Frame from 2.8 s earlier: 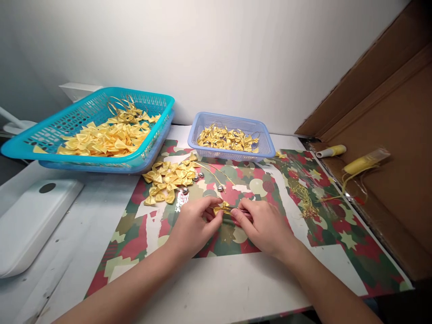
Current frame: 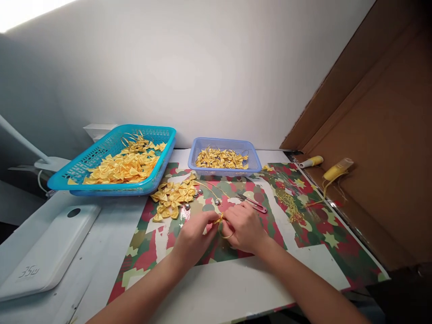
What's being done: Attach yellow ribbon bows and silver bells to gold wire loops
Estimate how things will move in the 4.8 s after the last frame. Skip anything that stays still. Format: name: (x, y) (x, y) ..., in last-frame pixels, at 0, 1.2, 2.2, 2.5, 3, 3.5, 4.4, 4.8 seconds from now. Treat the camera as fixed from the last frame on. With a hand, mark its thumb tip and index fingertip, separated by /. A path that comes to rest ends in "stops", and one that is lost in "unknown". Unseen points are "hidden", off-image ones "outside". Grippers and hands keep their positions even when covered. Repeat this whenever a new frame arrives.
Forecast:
yellow ribbon bow with gold loop: (220, 220) (221, 218) (223, 222) (219, 221) (222, 221) (219, 215) (216, 209) (215, 210)
pink thread snips: (253, 203) (253, 203) (253, 203) (253, 203) (253, 203) (251, 201) (230, 211) (229, 211)
left hand: (215, 221)/(219, 220) (217, 220)/(215, 231) (220, 222)/(214, 234) (219, 218)/(214, 234) (218, 218)/(213, 234) (215, 215)/(209, 230) (217, 213)/(215, 231) (216, 212)/(213, 230)
right hand: (225, 221)/(228, 226) (232, 224)/(228, 228) (232, 222)/(238, 231) (225, 229)/(229, 230) (229, 221)/(233, 228) (244, 204)/(251, 199) (235, 217)/(235, 212) (236, 217)/(234, 212)

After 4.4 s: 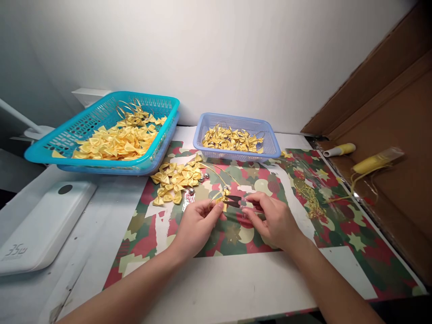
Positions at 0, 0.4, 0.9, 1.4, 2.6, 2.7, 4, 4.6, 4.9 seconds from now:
left hand: (225, 202)/(221, 222) (224, 202)/(219, 220) (224, 201)/(220, 220) (223, 201)/(221, 221) (225, 202)/(222, 222) (224, 202)/(222, 223) (225, 203)/(225, 216) (222, 204)/(225, 214) (224, 203)/(222, 217)

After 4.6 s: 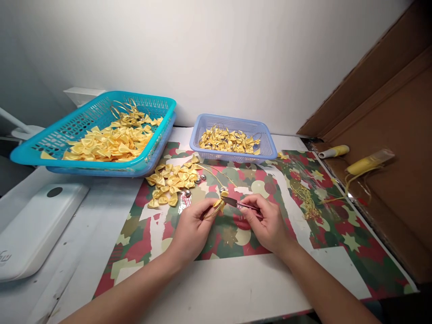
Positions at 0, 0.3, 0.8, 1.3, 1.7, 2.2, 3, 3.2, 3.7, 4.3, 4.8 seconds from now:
yellow ribbon bow with gold loop: (221, 202) (220, 202) (223, 201) (232, 211) (229, 211) (221, 192) hidden hidden hidden hidden hidden
pink thread snips: (240, 204) (240, 204) (257, 197) (250, 199) (245, 199) (248, 189) (251, 181) (256, 183) stops
left hand: (219, 206)/(222, 216) (220, 205)/(219, 219) (222, 206)/(221, 221) (209, 197)/(223, 218) (226, 210)/(219, 226) (219, 187)/(214, 200) (226, 208)/(234, 193) (223, 205)/(230, 189) (219, 204)/(223, 192) (218, 204)/(222, 196) (218, 205)/(223, 197)
right hand: (242, 208)/(242, 209) (243, 206)/(242, 208) (247, 200)/(248, 197) (241, 204)/(253, 213) (239, 203)/(238, 209) (246, 189)/(248, 189) (246, 184)/(248, 181) (260, 180)/(261, 178) (400, 159)/(387, 159) (376, 156)/(369, 159) (372, 155)/(366, 158)

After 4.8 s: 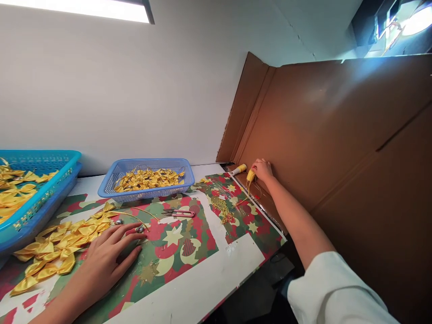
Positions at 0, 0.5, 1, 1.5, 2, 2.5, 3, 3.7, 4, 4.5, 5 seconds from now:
left hand: (140, 249)/(147, 238) (140, 249)/(145, 240) (142, 235)/(147, 226) (123, 228)/(139, 220) (87, 216)/(98, 218) outside outside (134, 243)/(142, 235) (108, 236)/(116, 238) (85, 246)/(90, 235) (92, 234)/(100, 230)
right hand: (253, 168)/(252, 170) (254, 165)/(252, 168) (213, 177)/(213, 181) (127, 240)/(123, 242) (99, 254)/(114, 244) (163, 228)/(175, 228) (171, 221)/(180, 222) (113, 272)/(117, 261) (151, 226)/(156, 221) (174, 206)/(177, 206) (126, 255)/(141, 246)

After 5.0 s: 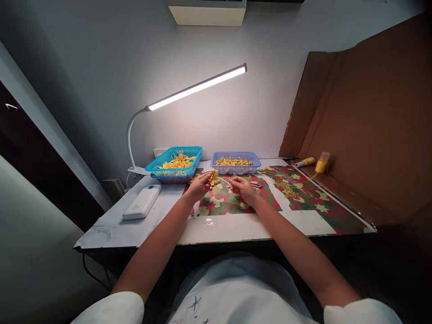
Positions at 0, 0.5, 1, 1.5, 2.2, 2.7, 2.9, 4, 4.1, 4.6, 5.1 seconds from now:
yellow ribbon bow with gold loop: (212, 179) (218, 181) (220, 183) (223, 182) stops
left hand: (214, 172)/(215, 175) (221, 183)/(217, 179) (221, 183)/(220, 181) (221, 184)/(221, 178) (222, 186)/(222, 179) stops
right hand: (229, 181)/(233, 184) (230, 181)/(232, 183) (230, 182)/(231, 184) (226, 185)/(229, 187) stops

